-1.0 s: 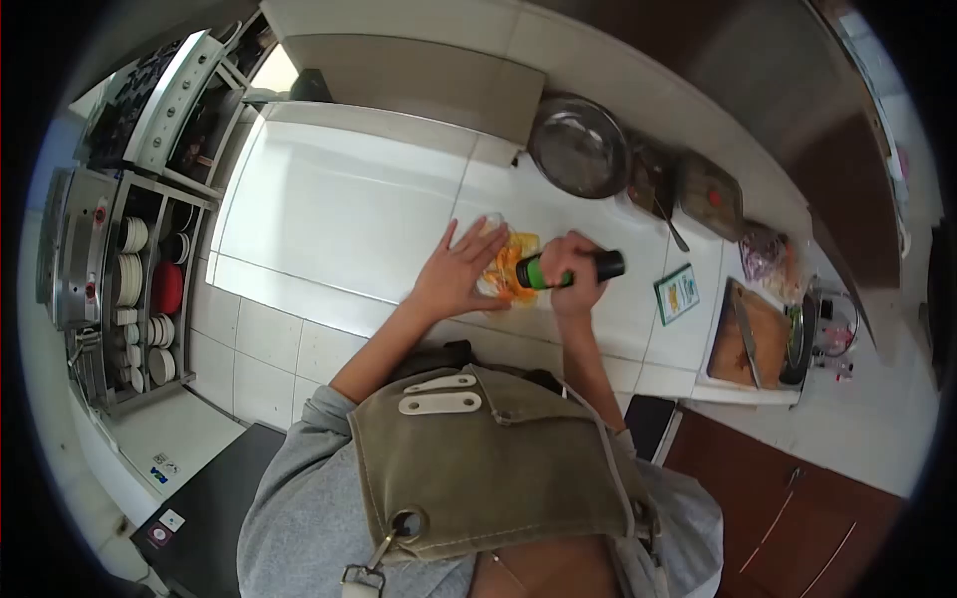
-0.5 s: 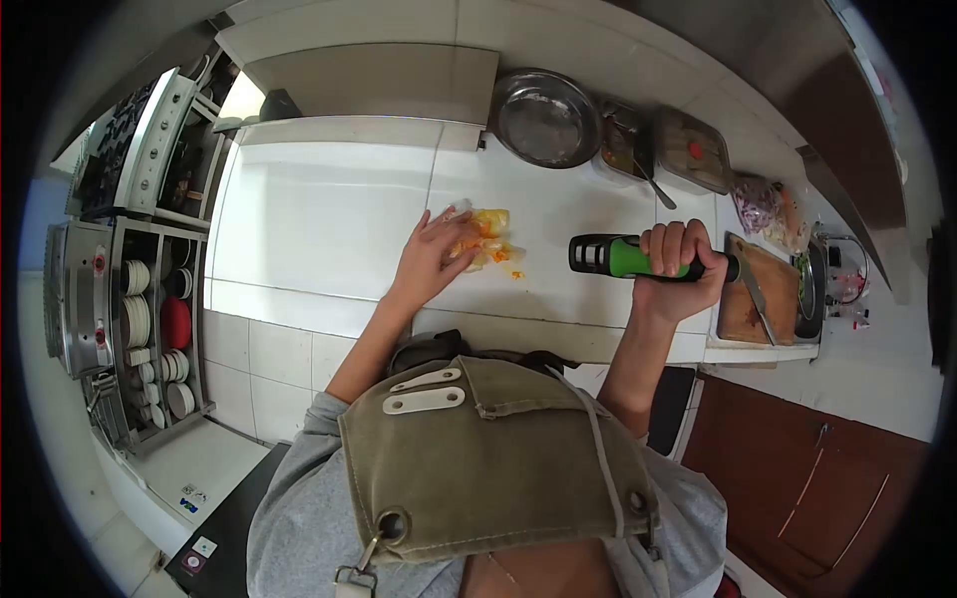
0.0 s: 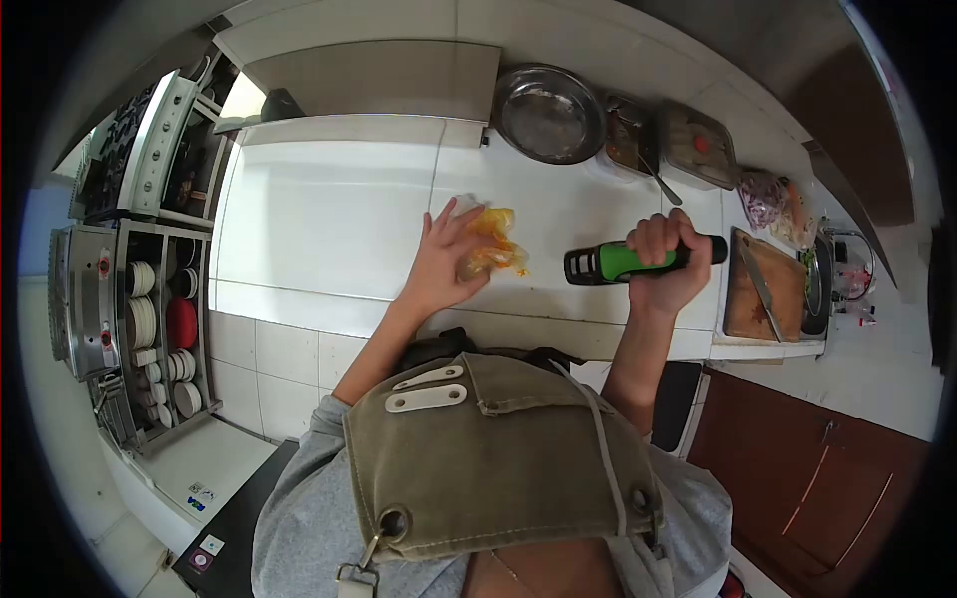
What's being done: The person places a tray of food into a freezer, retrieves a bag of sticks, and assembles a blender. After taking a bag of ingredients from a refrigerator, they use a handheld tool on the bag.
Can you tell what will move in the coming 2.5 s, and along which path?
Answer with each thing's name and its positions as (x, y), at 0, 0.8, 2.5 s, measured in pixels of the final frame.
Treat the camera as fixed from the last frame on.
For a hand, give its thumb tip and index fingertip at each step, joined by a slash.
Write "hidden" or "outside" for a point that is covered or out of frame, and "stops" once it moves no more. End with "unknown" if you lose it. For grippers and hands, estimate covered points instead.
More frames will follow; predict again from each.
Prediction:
green and black knife sharpener: (640, 259) (587, 259) hidden
left hand: (483, 258)/(489, 243) (473, 246)/(476, 236) (302, 574)/(290, 577)
right hand: (689, 230)/(679, 247) (524, 244)/(533, 243) (540, 257)/(559, 229)

